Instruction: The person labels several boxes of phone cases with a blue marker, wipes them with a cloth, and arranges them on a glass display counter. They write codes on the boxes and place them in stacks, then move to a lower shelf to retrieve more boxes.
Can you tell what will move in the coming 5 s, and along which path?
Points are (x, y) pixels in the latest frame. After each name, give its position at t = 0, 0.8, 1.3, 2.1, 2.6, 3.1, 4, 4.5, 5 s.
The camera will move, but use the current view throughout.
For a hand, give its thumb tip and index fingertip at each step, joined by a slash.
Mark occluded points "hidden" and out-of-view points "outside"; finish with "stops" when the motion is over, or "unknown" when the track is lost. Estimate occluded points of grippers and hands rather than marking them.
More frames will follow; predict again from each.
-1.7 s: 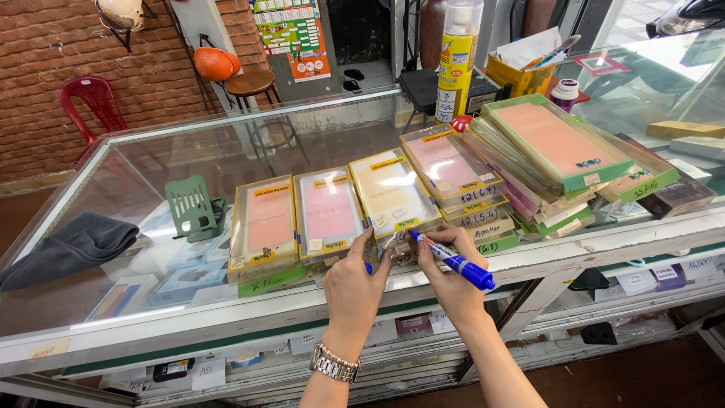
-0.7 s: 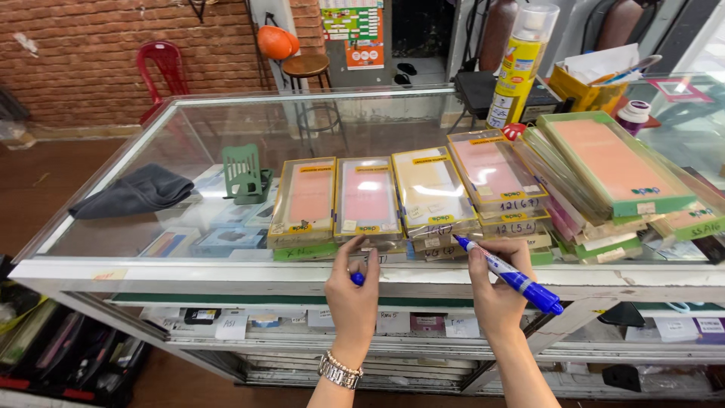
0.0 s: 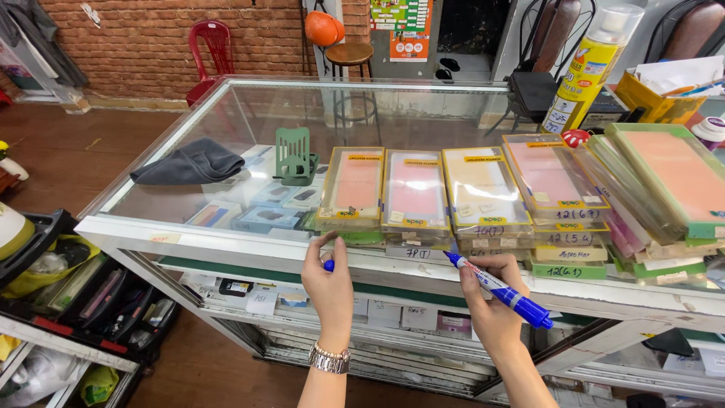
blue marker: (498, 290) (366, 261) (357, 261) (369, 265) (368, 260) (367, 262) (388, 279) (412, 293) (369, 270)
blue marker cap: (328, 265) (297, 241) (299, 242) (298, 240) (299, 239) (298, 238) (299, 234) (293, 234) (304, 244)
yellow-edged clear box marked 11-XR: (352, 187) (352, 187) (352, 187) (352, 187) (352, 187) (352, 187) (352, 187) (331, 168) (315, 165)
left hand: (340, 241)/(338, 235) (321, 232)/(322, 240) (323, 233)/(324, 239) (321, 231)/(322, 239) (322, 230)/(322, 237) (321, 230)/(322, 237) (322, 225)/(322, 233) (313, 218)/(313, 226) (326, 242)/(321, 248)
right hand: (463, 268)/(474, 263) (341, 240)/(351, 236) (333, 239)/(343, 235) (344, 240)/(354, 238) (345, 237)/(356, 235) (343, 238)/(351, 238) (367, 252)/(374, 248) (390, 262)/(398, 261) (343, 249)/(353, 247)

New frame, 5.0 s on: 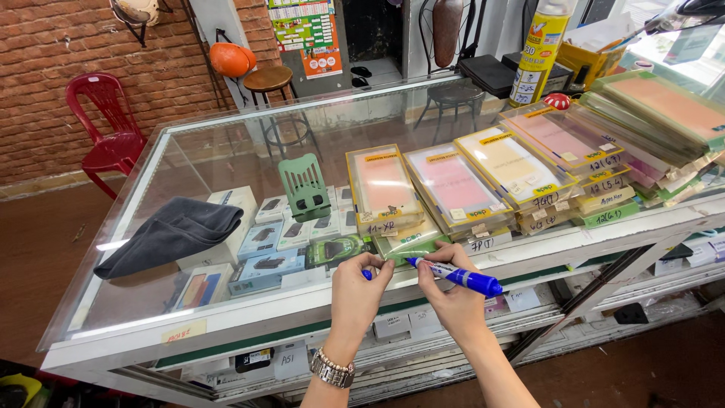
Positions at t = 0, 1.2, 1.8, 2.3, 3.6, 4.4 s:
blue marker: (455, 274) (462, 277) (461, 272) (467, 270) (471, 283) (452, 279)
right hand: (418, 263)/(427, 258) (422, 262)/(432, 257) (425, 259)/(432, 254) (430, 258)/(439, 254) (438, 272)/(446, 263) (421, 266)/(429, 258)

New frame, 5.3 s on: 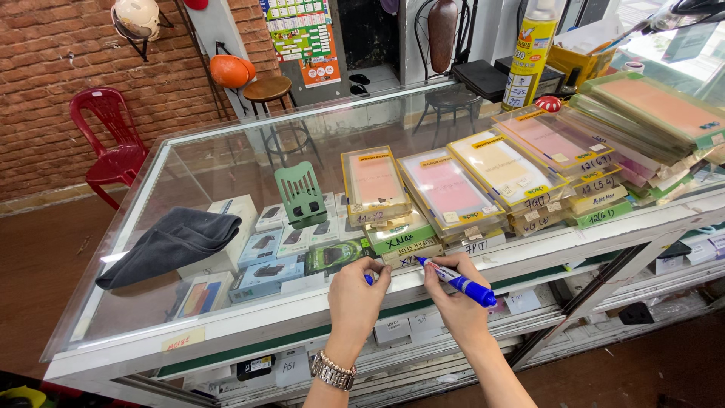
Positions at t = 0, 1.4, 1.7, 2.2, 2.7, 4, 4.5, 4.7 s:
blue marker: (457, 281) (587, 276) (694, 267) outside outside outside outside outside
blue marker cap: (369, 279) (500, 278) (593, 262) (663, 180) (646, 154) (708, 232) (651, 225) (641, 225)
left hand: (390, 268)/(383, 273) (528, 262)/(519, 264) (625, 244)/(611, 249) (704, 166)/(668, 167) (684, 146)/(646, 148) (717, 208)/(685, 205) (661, 204)/(639, 210) (652, 205)/(629, 212)
right hand: (426, 268)/(434, 263) (551, 258)/(558, 254) (652, 249)/(658, 245) outside outside outside outside outside/(723, 200)

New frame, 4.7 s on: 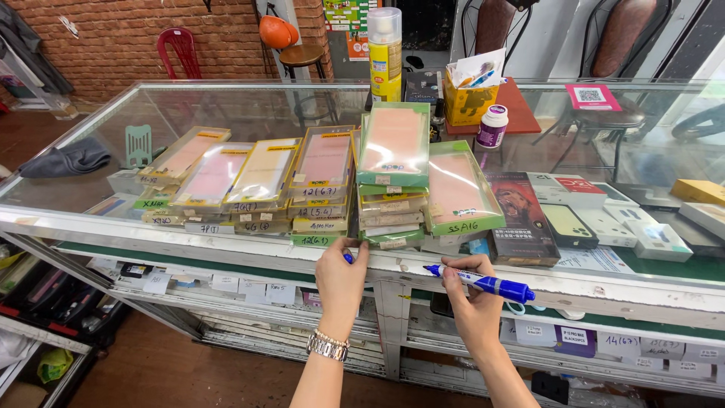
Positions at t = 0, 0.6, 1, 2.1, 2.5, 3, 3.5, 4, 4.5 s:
blue marker: (480, 282) (470, 281) (451, 276) (462, 274) (462, 274) (464, 279) (466, 275) (460, 268) (436, 278)
blue marker cap: (349, 257) (353, 252) (353, 252) (351, 251) (353, 238) (351, 244) (345, 256) (349, 262) (351, 276)
left hand: (365, 242)/(356, 243) (371, 242)/(363, 248) (372, 243)/(364, 250) (372, 243)/(363, 250) (368, 231)/(360, 236) (369, 235)/(363, 241) (367, 245)/(359, 251) (371, 248)/(363, 251) (359, 279)/(361, 266)
right hand: (447, 271)/(451, 266) (436, 265)/(444, 259) (420, 257)/(430, 255) (432, 260)/(436, 259) (433, 261)/(438, 260) (432, 263)/(438, 262) (435, 258)/(441, 256) (429, 255)/(435, 255) (409, 272)/(412, 265)

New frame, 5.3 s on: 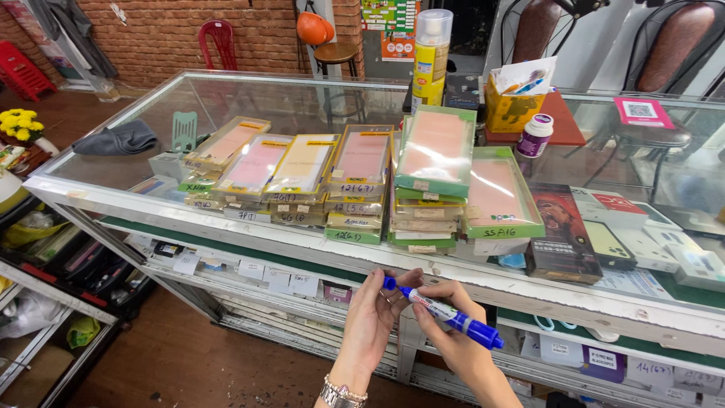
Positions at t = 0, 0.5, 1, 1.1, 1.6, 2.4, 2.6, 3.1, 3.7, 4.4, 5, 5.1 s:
blue marker: (451, 316) (468, 313) (361, 333) (331, 345) outside outside outside outside outside outside outside hidden
blue marker cap: (390, 283) (418, 294) (322, 314) (293, 328) outside outside outside outside outside outside outside hidden
left hand: (375, 272)/(392, 279) (414, 282)/(424, 287) (316, 300)/(334, 308) (290, 316)/(307, 321) outside outside outside outside outside outside (276, 399)/(282, 389) (276, 383)/(283, 374)
right hand: (416, 310)/(423, 294) (441, 312)/(439, 296) (373, 340)/(371, 323) (350, 341)/(336, 338) outside outside outside outside outside outside (306, 367)/(306, 355) (309, 358)/(313, 345)

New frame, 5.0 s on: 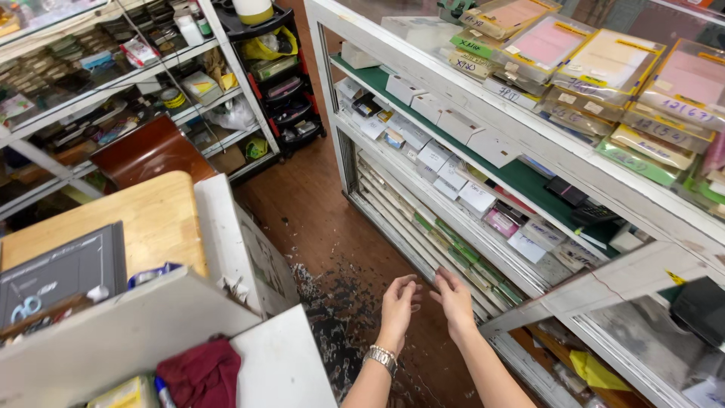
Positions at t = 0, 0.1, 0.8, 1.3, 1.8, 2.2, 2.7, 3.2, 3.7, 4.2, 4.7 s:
small stack of green phone case boxes: hidden hidden (442, 237) (442, 237) (440, 238) (443, 235) (434, 232) (431, 239) (434, 238) (425, 247) (408, 254)
left hand: (412, 285)/(418, 281) (414, 273)/(420, 270) (426, 244)/(425, 239) (418, 239)/(418, 233) (427, 233)/(427, 234) (429, 229)/(429, 229) (420, 229)/(421, 232) (416, 228)/(416, 222) (424, 221)/(425, 220) (413, 233)/(415, 235) (394, 248)/(395, 249)
right hand: (440, 278)/(439, 269) (442, 272)/(444, 264) (448, 258)/(456, 254) (436, 256)/(442, 251) (436, 257)/(443, 252) (439, 261)/(442, 256) (441, 261)/(443, 257) (448, 255)/(453, 250) (439, 250)/(450, 244) (441, 255)/(445, 254) (420, 263)/(423, 264)

